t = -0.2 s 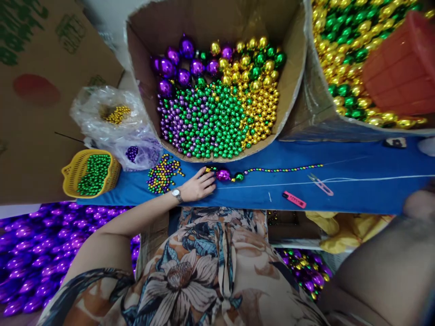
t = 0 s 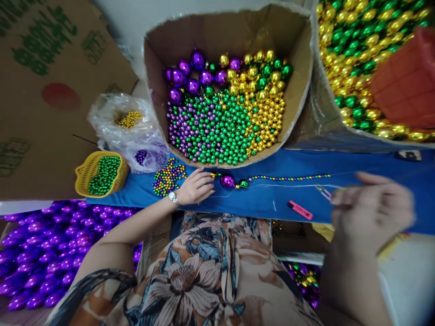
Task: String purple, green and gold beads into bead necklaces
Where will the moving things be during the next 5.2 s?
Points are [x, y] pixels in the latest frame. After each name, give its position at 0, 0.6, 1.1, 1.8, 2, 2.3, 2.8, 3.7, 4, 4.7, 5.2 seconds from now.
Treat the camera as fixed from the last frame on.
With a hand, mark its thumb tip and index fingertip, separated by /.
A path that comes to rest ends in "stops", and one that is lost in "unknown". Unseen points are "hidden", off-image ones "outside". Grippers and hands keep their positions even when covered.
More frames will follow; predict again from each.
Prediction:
long beading needle: hidden [261, 169] [238, 174] [228, 174] [234, 174] [240, 179] [239, 168] [235, 166] [235, 165] [243, 169] [250, 172]
large purple bead: hidden [176, 93] [203, 136] [211, 148] [223, 160] [229, 170] [243, 175] [242, 175] [242, 177] [245, 195] [239, 196]
small green bead: hidden hidden hidden hidden hidden hidden hidden [226, 150] [228, 154] [248, 182] hidden
left hand: [212, 192]/[214, 188] [187, 98]/[178, 86] [202, 133]/[199, 125] [220, 152]/[208, 138] [229, 166]/[219, 150] [236, 181]/[223, 152] [224, 142]/[227, 138] [226, 148]/[228, 147] [227, 153]/[228, 150] [245, 181]/[247, 180] [238, 99]/[237, 106]
right hand: [382, 184]/[355, 174] [263, 187]/[256, 181] [246, 189]/[240, 181] [238, 190]/[233, 185] [240, 187]/[235, 181] [242, 188]/[236, 183] [250, 187]/[245, 183] [251, 189]/[245, 185] [252, 190]/[247, 186] [251, 195]/[246, 183] [254, 189]/[247, 182]

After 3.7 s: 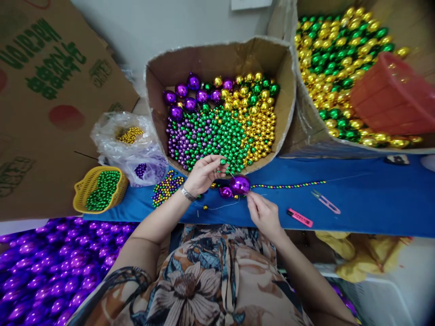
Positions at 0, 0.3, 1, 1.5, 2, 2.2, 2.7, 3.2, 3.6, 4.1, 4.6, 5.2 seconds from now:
long beading needle: [233, 177] [233, 176] [241, 180] [247, 182] [252, 177] [246, 173] [239, 176] [239, 182] [240, 184] [239, 185] [240, 186] [241, 180]
large purple bead: [240, 186] [241, 187] [244, 205] [239, 207] stops
small green bead: [223, 162] [225, 166] [246, 193] hidden hidden hidden hidden hidden hidden hidden hidden hidden
medium gold bead: hidden hidden hidden hidden [235, 111] [233, 144] [224, 161] [227, 166] [229, 171] [228, 172] [229, 175] [246, 187]
left hand: [223, 161]/[224, 159] [224, 166]/[225, 162] [242, 192]/[244, 191] [232, 116]/[232, 121] [239, 112]/[239, 104] [232, 142]/[235, 133] [223, 158]/[225, 153] [232, 171]/[231, 159] [234, 176]/[231, 166] [234, 177]/[230, 166] [236, 183]/[231, 168] [218, 159]/[219, 152]
right hand: [249, 199]/[244, 195] [251, 200]/[245, 196] [250, 205]/[245, 194] [252, 199]/[245, 193] [256, 198]/[250, 187] [254, 197]/[248, 187] [252, 199]/[245, 190] [251, 199]/[244, 191] [249, 199]/[243, 191] [248, 199]/[241, 191] [249, 199]/[242, 192] [252, 199]/[246, 193]

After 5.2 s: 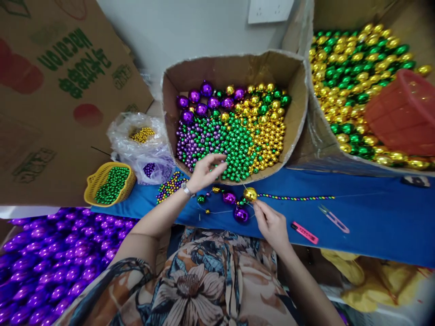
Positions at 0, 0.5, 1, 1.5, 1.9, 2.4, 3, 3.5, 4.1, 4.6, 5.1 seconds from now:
long beading needle: [245, 187] [247, 186] [239, 184] [243, 182] [261, 179] [267, 179] [254, 176] [257, 181] [258, 182] [258, 184] [261, 189]
medium gold bead: [250, 195] [252, 194] [247, 194] [249, 192] [264, 188] [272, 188] [263, 188] [263, 191] [265, 194] [265, 197] [264, 198]
small light purple bead: hidden [212, 144] [231, 170] [239, 173] [261, 179] [268, 180] [256, 181] [259, 184] [260, 186] [261, 190] [262, 191]
medium green bead: hidden hidden hidden hidden [265, 107] [261, 140] [252, 161] [255, 171] [257, 172] [258, 172] [263, 180]
left hand: [225, 165]/[225, 158] [213, 146]/[214, 141] [231, 167]/[230, 165] [242, 177]/[236, 166] [268, 113]/[266, 105] [261, 136]/[268, 129] [255, 170]/[257, 158] [257, 176]/[257, 160] [259, 177]/[257, 164] [259, 176]/[258, 163] [267, 185]/[266, 173]
right hand: [255, 208]/[250, 201] [257, 208]/[252, 202] [253, 207]/[249, 201] [255, 205]/[249, 198] [268, 202]/[262, 197] [275, 202]/[270, 197] [268, 202]/[264, 196] [272, 203]/[267, 197] [272, 205]/[267, 201] [271, 206]/[271, 199] [270, 205]/[266, 204]

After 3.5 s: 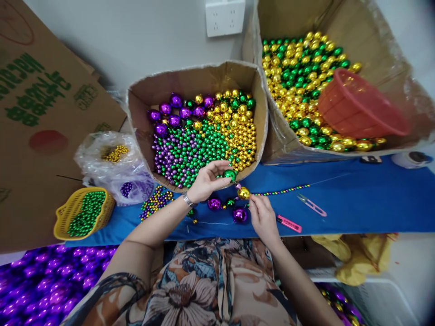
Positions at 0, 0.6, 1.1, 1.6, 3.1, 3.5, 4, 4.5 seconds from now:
purple, green and gold bead strand: [214, 205] [214, 205] [214, 205] [214, 205] [214, 205] [214, 205] [239, 212] [239, 213]
long beading needle: [237, 184] [238, 185] [238, 186] [242, 191] [240, 177] [245, 190] [260, 197] [271, 183]
medium gold bead: [243, 193] [245, 195] [246, 198] [245, 199] [255, 199] [253, 200] hidden hidden
small light purple bead: [239, 187] [240, 188] [242, 191] [242, 193] [251, 192] [248, 194] hidden hidden
medium green bead: [229, 176] [231, 176] [233, 175] [239, 182] [246, 183] [243, 186] [252, 195] [264, 207]
small gold bead: hidden hidden hidden hidden [237, 169] [240, 180] hidden hidden
left hand: [231, 180]/[230, 164] [233, 181]/[231, 168] [233, 180]/[232, 167] [242, 188]/[240, 176] [238, 168]/[238, 164] [242, 183]/[240, 176] [257, 195]/[254, 194] [258, 177]/[261, 172]
right hand: [252, 203]/[247, 198] [253, 205]/[249, 201] [253, 205]/[252, 198] [251, 205]/[248, 204] [264, 199]/[260, 198] [261, 200]/[258, 198] [267, 205]/[261, 198] [275, 208]/[266, 202]

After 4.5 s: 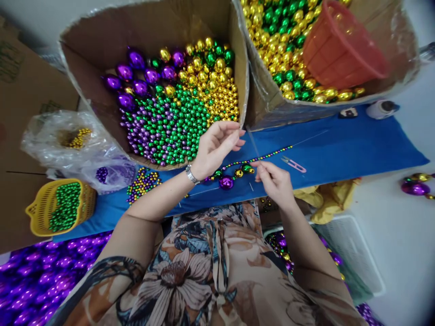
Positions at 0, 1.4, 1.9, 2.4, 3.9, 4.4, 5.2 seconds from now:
purple, green and gold bead strand: [226, 180] [199, 174] stops
long beading needle: [254, 145] hidden hidden hidden [201, 161] [206, 165] [219, 144]
large purple bead: [226, 183] [196, 189] [184, 189] stops
medium green bead: [247, 168] [230, 187] [219, 183] stops
small green bead: hidden hidden hidden [161, 154] [210, 168] [211, 167] hidden
large purple bead: hidden hidden hidden hidden [167, 143] [176, 154] [224, 158]
left hand: [238, 136]/[242, 132] [226, 192]/[220, 187] [210, 195]/[209, 183] [161, 160]/[161, 156] [165, 136]/[171, 137] [190, 156]/[182, 142] [210, 138]/[213, 141]

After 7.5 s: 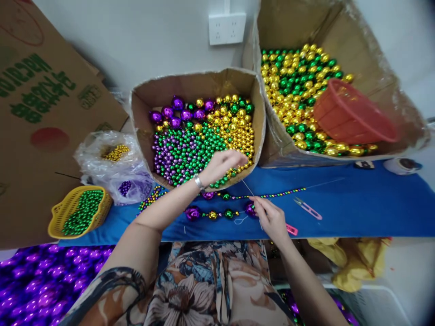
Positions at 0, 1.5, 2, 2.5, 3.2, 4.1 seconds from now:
long beading needle: [247, 187] [238, 191] [228, 181] [229, 187] [226, 189] [262, 174]
medium gold bead: hidden [226, 178] [236, 192] [238, 197] [237, 199] [269, 187]
small light purple bead: hidden hidden hidden hidden [215, 175] [245, 210]
left hand: [241, 155]/[247, 162] [230, 185]/[230, 165] [217, 179]/[219, 171] [177, 162]/[179, 159] [214, 174]/[214, 173] [247, 210]/[249, 205]
right hand: [256, 205]/[249, 198] [248, 205]/[244, 198] [245, 206]/[240, 199] [244, 208]/[240, 204] [243, 210]/[238, 206] [274, 201]/[269, 205]

